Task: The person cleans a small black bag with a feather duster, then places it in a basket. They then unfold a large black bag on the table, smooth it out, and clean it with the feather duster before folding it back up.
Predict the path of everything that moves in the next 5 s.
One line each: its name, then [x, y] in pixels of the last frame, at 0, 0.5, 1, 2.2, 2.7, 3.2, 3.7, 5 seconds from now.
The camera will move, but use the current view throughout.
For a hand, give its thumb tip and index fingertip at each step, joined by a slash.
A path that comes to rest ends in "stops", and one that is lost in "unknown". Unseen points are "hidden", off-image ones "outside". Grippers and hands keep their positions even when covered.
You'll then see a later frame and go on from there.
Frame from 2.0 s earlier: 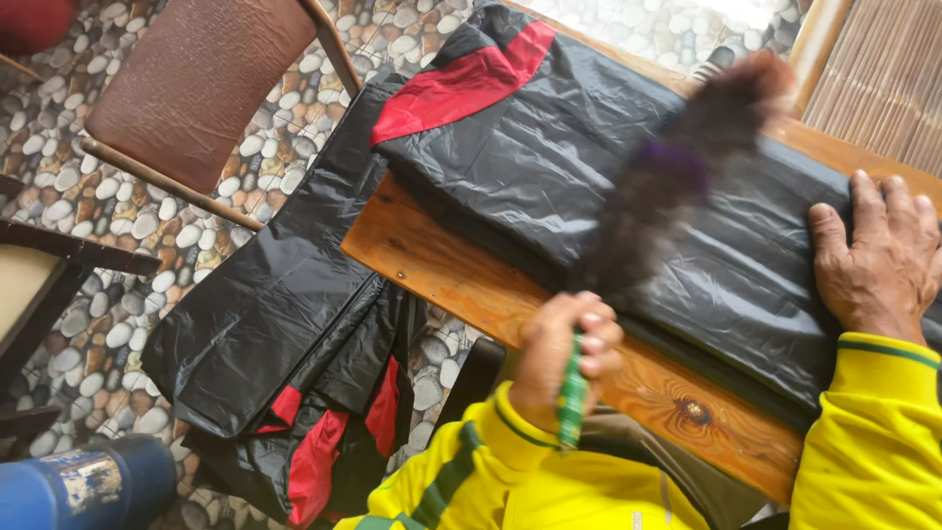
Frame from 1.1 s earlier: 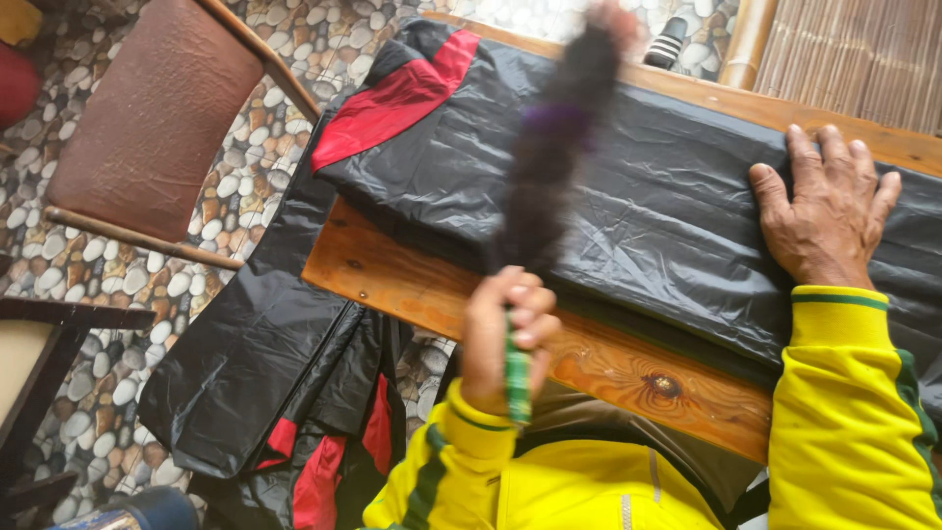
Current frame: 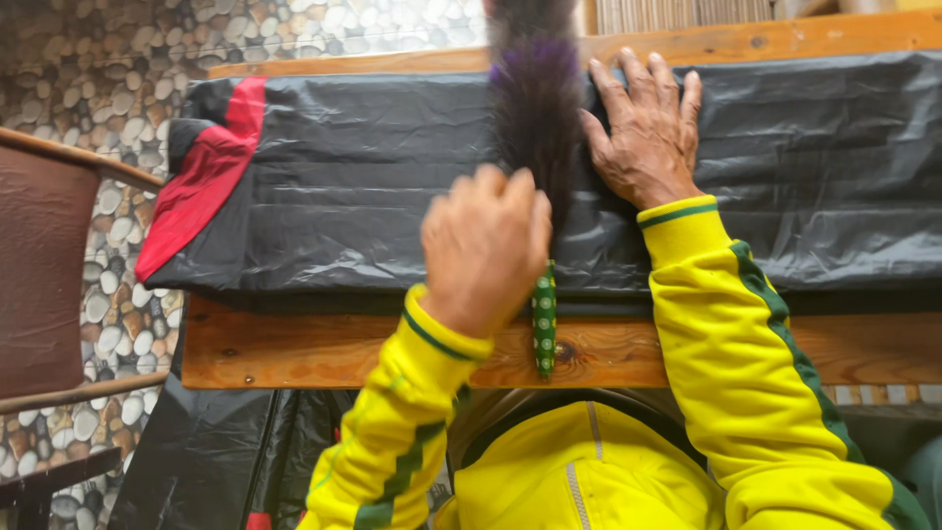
feather duster with green handle: [536, 144] [550, 136] [529, 135] [640, 145] outside outside outside outside
large folded black bag with red stripe: [596, 188] [596, 188] [596, 188] [596, 188] [596, 188] [481, 204] [423, 228] [425, 200]
left hand: [541, 200]/[520, 211] [508, 92]/[501, 48] [495, 97]/[485, 61] [589, 146]/[568, 88] [585, 150]/[562, 93] [521, 165]/[503, 103] [411, 190]/[393, 130] [564, 132]/[551, 78]
right hand: [582, 127]/[595, 73] [598, 99]/[613, 53] [533, 249]/[549, 166] [660, 245]/[655, 178] [941, 234]/outside outside [544, 128]/[583, 43] [617, 70]/[668, 7]

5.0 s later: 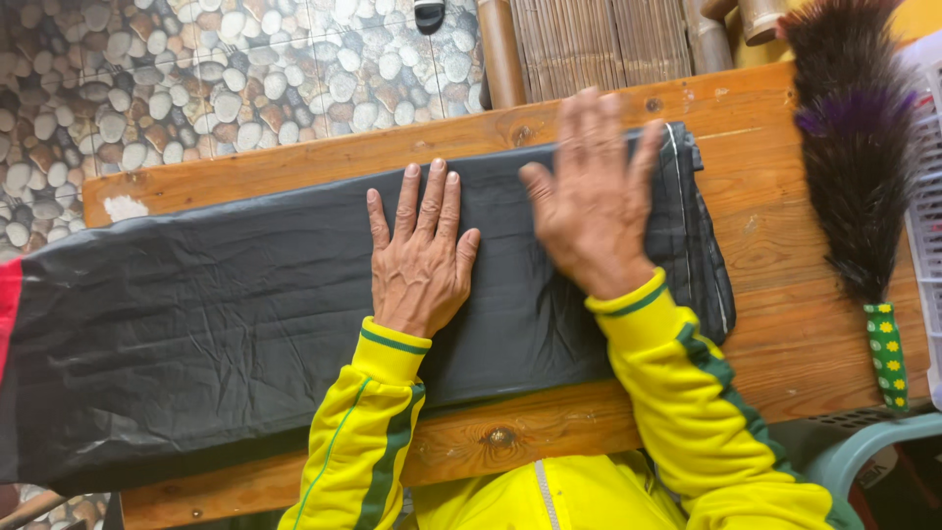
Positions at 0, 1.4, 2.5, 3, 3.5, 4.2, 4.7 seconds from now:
left hand: [477, 235]/[457, 179] [485, 218]/[465, 161] [480, 227]/[462, 171] [484, 237]/[466, 180] [496, 231]/[476, 175] [501, 230]/[482, 174] [526, 227]/[505, 170]
right hand: [520, 173]/[563, 108] [570, 171]/[606, 103] [546, 206]/[585, 133] [426, 250]/[462, 161] [585, 203]/[633, 134] [556, 210]/[600, 140] [589, 197]/[651, 127]

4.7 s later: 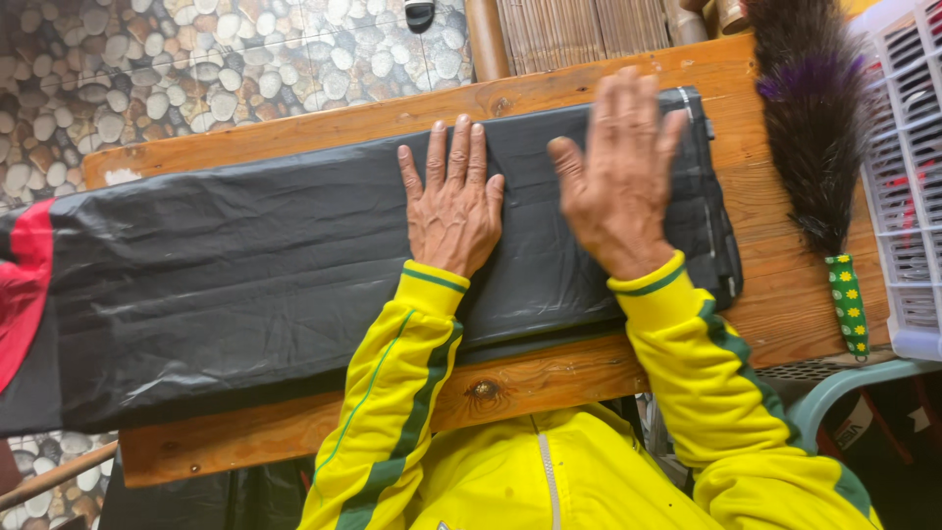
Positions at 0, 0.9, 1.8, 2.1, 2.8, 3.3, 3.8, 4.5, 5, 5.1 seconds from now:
large folded black bag with red stripe: [350, 265] [518, 219] [509, 222] [469, 224] stops
left hand: [502, 186]/[481, 132] [499, 185]/[480, 127] [438, 188]/[408, 135] [399, 193]/[365, 142] [265, 202]/[221, 156] [240, 208]/[191, 170] [385, 174]/[354, 124] [209, 194]/[170, 151] stops
right hand: [556, 151]/[611, 85] [634, 154]/[673, 97] [476, 161]/[496, 107] [464, 164]/[485, 105] [364, 183]/[390, 124] [364, 183]/[388, 123] [380, 181]/[388, 123] [353, 185]/[384, 123] [167, 265]/[190, 178] [207, 251]/[233, 164]

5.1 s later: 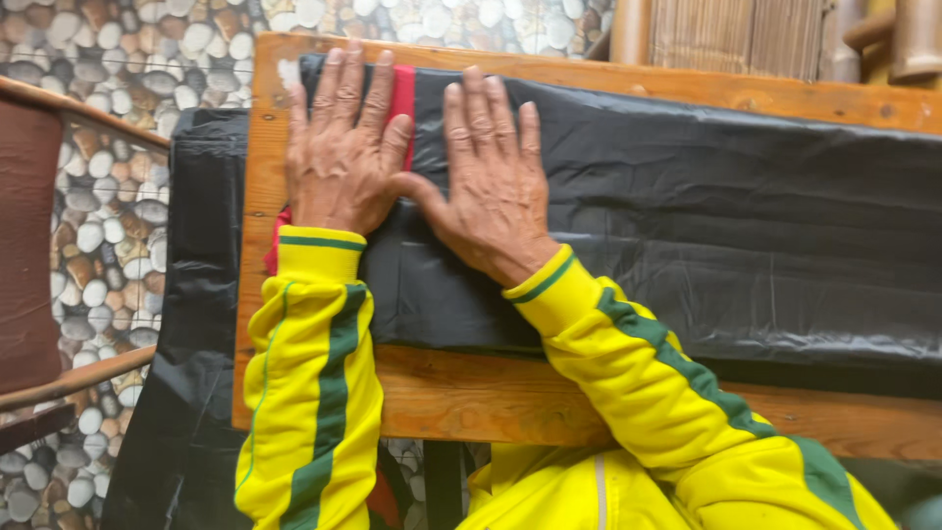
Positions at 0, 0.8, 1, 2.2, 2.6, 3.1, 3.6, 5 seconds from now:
large folded black bag with red stripe: [670, 228] [670, 228] [670, 228] [697, 241] [732, 386] [621, 262] [646, 249] [649, 252]
left hand: [408, 130]/[387, 64] [352, 140]/[326, 68] [447, 181]/[445, 99] [498, 367]/[512, 312] [426, 346]/[432, 356] [466, 133]/[459, 120] [504, 110]/[490, 102] [651, 198]/[660, 130]
right hand: [397, 192]/[455, 98] [815, 187]/[907, 137] [822, 197]/[893, 137] outside/[899, 325] outside [832, 183]/[851, 164] [823, 153]/[852, 114] [661, 202]/[713, 129]

